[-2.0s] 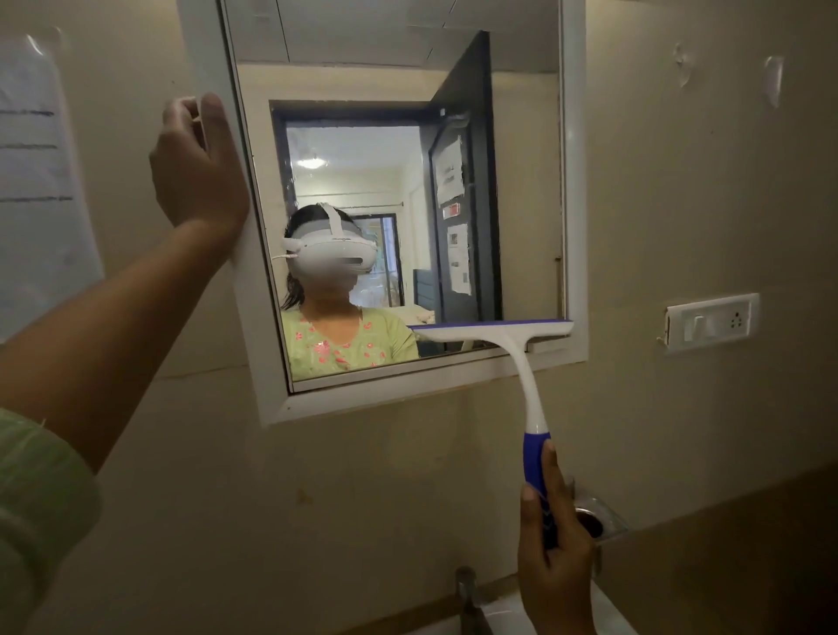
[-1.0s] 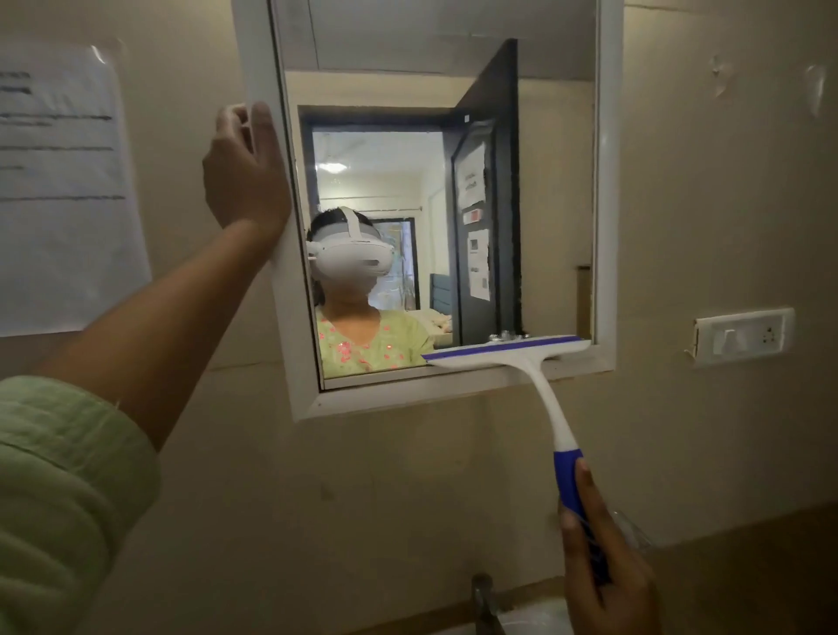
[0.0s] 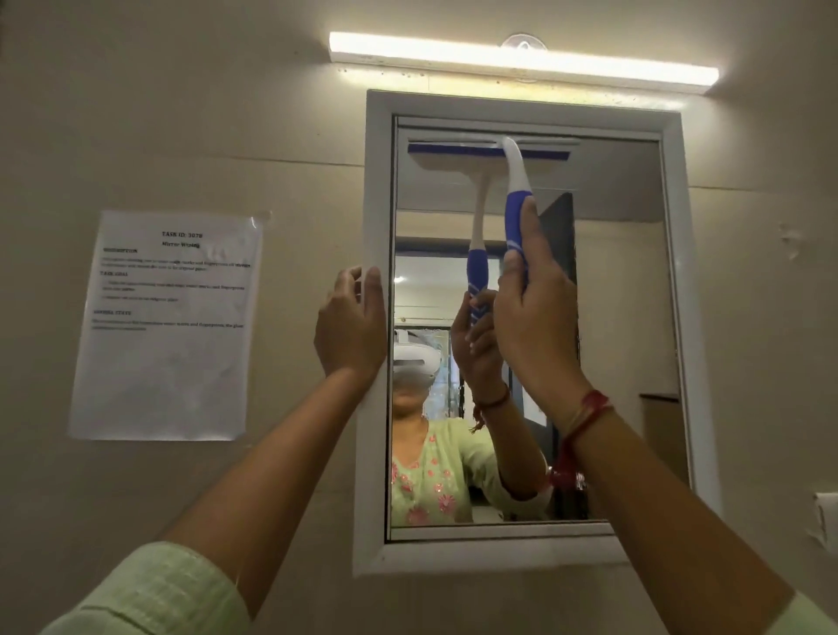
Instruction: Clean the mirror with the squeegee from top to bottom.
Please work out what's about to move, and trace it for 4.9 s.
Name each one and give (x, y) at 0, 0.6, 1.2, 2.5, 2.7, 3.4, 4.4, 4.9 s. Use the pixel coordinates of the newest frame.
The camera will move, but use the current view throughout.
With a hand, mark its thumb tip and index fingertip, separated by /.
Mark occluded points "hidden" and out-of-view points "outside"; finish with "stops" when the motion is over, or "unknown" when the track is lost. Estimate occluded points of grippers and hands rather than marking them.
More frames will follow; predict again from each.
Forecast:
blue and white squeegee: (517, 186) (500, 179) (501, 177) (495, 200) (494, 217) (494, 298) (499, 407) (503, 475)
right hand: (511, 247)/(535, 194) (489, 245)/(522, 188) (490, 244)/(523, 185) (479, 272)/(516, 210) (477, 291)/(510, 230) (469, 380)/(509, 318) (471, 504)/(506, 440) (472, 585)/(510, 508)

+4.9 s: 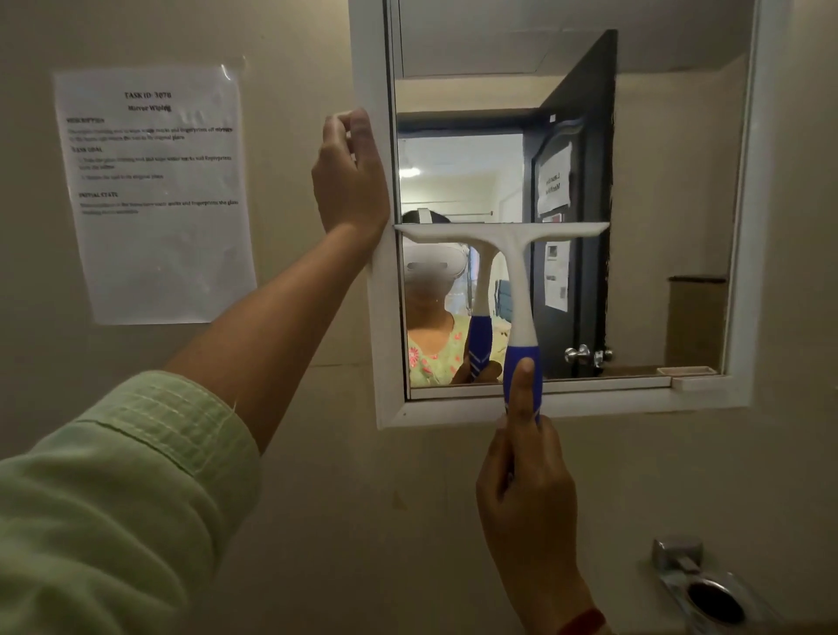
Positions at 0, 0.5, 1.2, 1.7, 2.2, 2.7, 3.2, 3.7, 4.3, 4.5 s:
blue and white squeegee: (522, 327) (526, 381) (534, 458) (536, 490) (551, 468) (599, 104) outside outside outside (648, 16)
right hand: (489, 429)/(529, 356) (493, 489)/(532, 413) (511, 576)/(536, 493) (516, 613)/(548, 525) (563, 601)/(610, 487) (606, 205)/(640, 120) (635, 54)/outside (635, 36)/outside (628, 93)/(659, 29) (631, 116)/(662, 56)

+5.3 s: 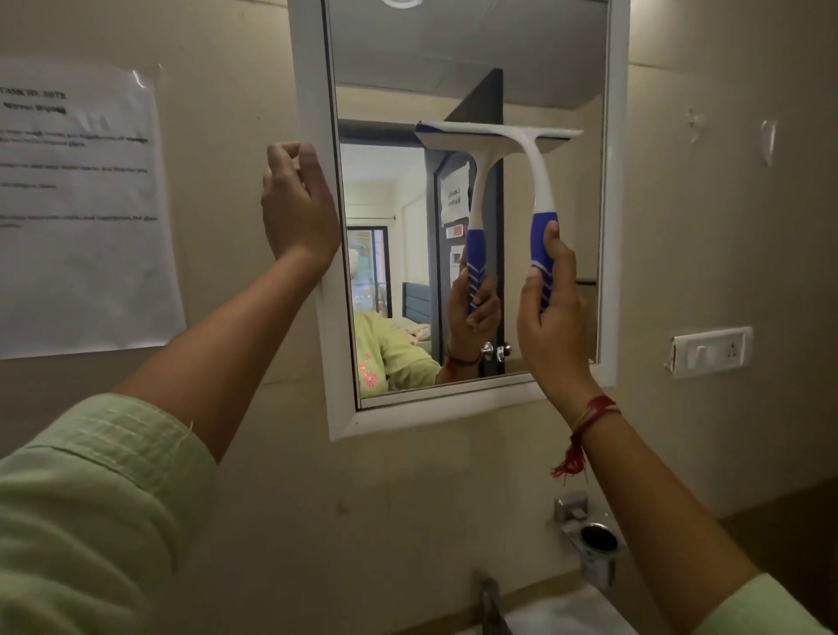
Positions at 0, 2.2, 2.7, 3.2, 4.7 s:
blue and white squeegee: (543, 202) hidden hidden (578, 419) (588, 38)

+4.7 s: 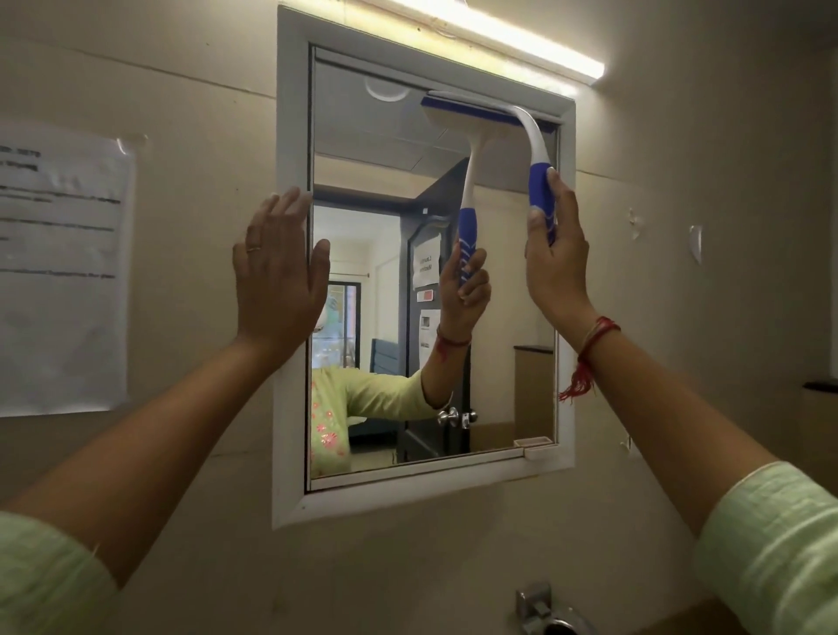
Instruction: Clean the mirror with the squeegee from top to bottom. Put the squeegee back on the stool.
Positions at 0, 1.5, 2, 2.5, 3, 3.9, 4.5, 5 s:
blue and white squeegee: (540, 157) (542, 255) (542, 305) (541, 360) (545, 434) (552, 526) (543, 573) outside
left hand: (319, 239)/(301, 197) (323, 247)/(305, 198) (320, 246)/(309, 200) (314, 244)/(308, 200) (312, 244)/(303, 197) (322, 253)/(310, 202) (321, 370)/(291, 309) outside
right hand: (535, 210)/(552, 177) (532, 313)/(555, 275) (536, 367)/(555, 325) (531, 428)/(549, 383) (535, 510)/(553, 460) (549, 617)/(560, 556) outside/(574, 606) outside

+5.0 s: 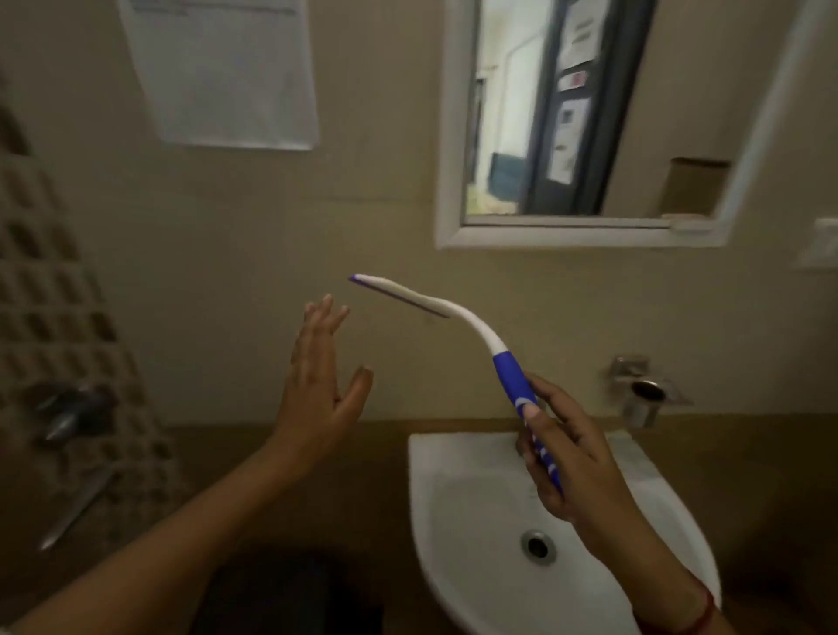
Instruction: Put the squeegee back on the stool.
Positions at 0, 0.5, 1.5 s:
blue and white squeegee: (495, 347) (320, 483) (257, 611)
left hand: (367, 363)/(344, 307) (190, 603)/(142, 558) outside
right hand: (525, 408)/(511, 376) (358, 509)/(350, 515) outside

